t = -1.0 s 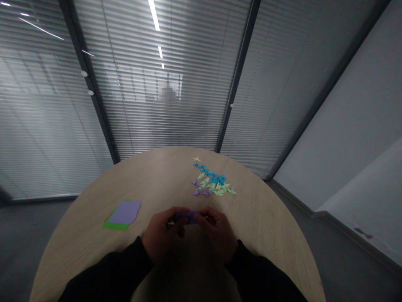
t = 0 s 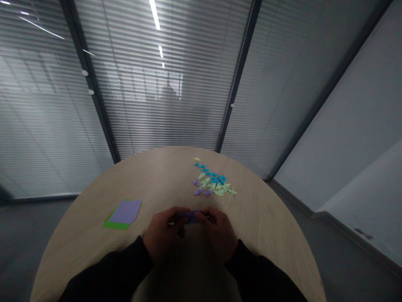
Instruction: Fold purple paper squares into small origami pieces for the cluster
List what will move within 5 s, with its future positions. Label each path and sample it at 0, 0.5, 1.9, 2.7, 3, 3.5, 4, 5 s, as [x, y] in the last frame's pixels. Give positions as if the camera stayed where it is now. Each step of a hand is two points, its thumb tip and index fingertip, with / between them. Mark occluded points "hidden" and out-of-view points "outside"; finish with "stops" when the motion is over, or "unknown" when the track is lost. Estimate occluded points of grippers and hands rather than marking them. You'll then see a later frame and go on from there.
left hand: [187, 217]/[189, 212] [190, 227]/[193, 224] [197, 225]/[194, 235] [195, 229]/[193, 237] [194, 224]/[194, 231] [190, 213]/[194, 224] [194, 220]/[195, 228] [182, 207]/[177, 212]
right hand: [195, 213]/[195, 218] [196, 216]/[197, 220] [195, 217]/[195, 223] [197, 213]/[198, 218] [197, 214]/[197, 218] [196, 211]/[193, 217] [192, 214]/[191, 214] [200, 217]/[191, 210]

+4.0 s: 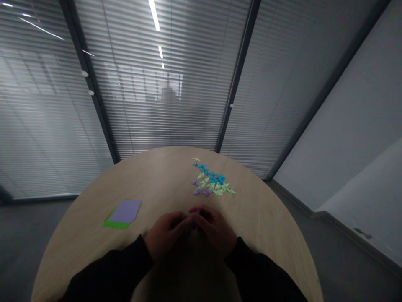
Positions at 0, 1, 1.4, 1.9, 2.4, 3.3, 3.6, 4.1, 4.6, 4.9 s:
purple paper square: [194, 216] [185, 210] [187, 208] [189, 212] stops
left hand: [193, 219]/[194, 227] [181, 206]/[177, 211] [181, 207]/[179, 197] [187, 217]/[185, 203] [184, 213]/[185, 209] [187, 216]/[187, 211] [187, 216]/[188, 212] [187, 215]/[187, 212] [188, 214]/[187, 220] [188, 213]/[187, 219]
right hand: [192, 214]/[190, 213] [199, 217]/[190, 209] [195, 216]/[191, 215] [195, 214]/[197, 206] [196, 210]/[195, 203] [194, 212]/[192, 216] [195, 209]/[193, 217] [192, 212]/[191, 218] [190, 217]/[189, 217] [192, 211]/[193, 217]

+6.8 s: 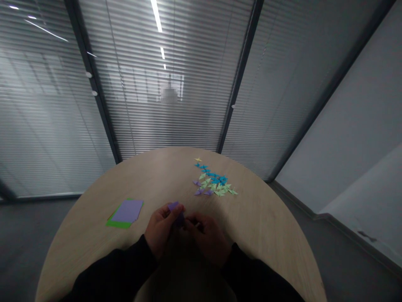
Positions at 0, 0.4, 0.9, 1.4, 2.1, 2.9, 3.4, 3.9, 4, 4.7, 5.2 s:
purple paper square: [177, 212] [178, 213] [188, 210] [184, 210] [190, 210] [193, 212] [193, 216] stops
left hand: [182, 206]/[183, 211] [170, 196]/[173, 199] [186, 209]/[186, 212] [187, 215]/[182, 216] [183, 212]/[182, 197] [189, 224]/[186, 226] [191, 220]/[189, 213] [190, 219]/[191, 216] stops
right hand: [185, 221]/[182, 224] [187, 219]/[186, 227] [191, 214]/[186, 223] [183, 223]/[191, 210] [203, 210]/[200, 213] [200, 224]/[201, 222] [196, 219]/[199, 205] [194, 215]/[194, 216] stops

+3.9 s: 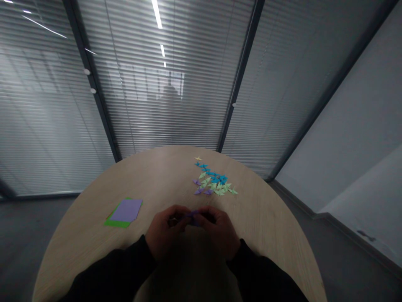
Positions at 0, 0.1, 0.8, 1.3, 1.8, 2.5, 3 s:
left hand: [190, 219]/[190, 215] [190, 219]/[191, 216] [190, 216]/[191, 213] [190, 216]/[192, 214] [189, 212]/[187, 210] [183, 204]/[185, 213] [172, 197]/[176, 199]

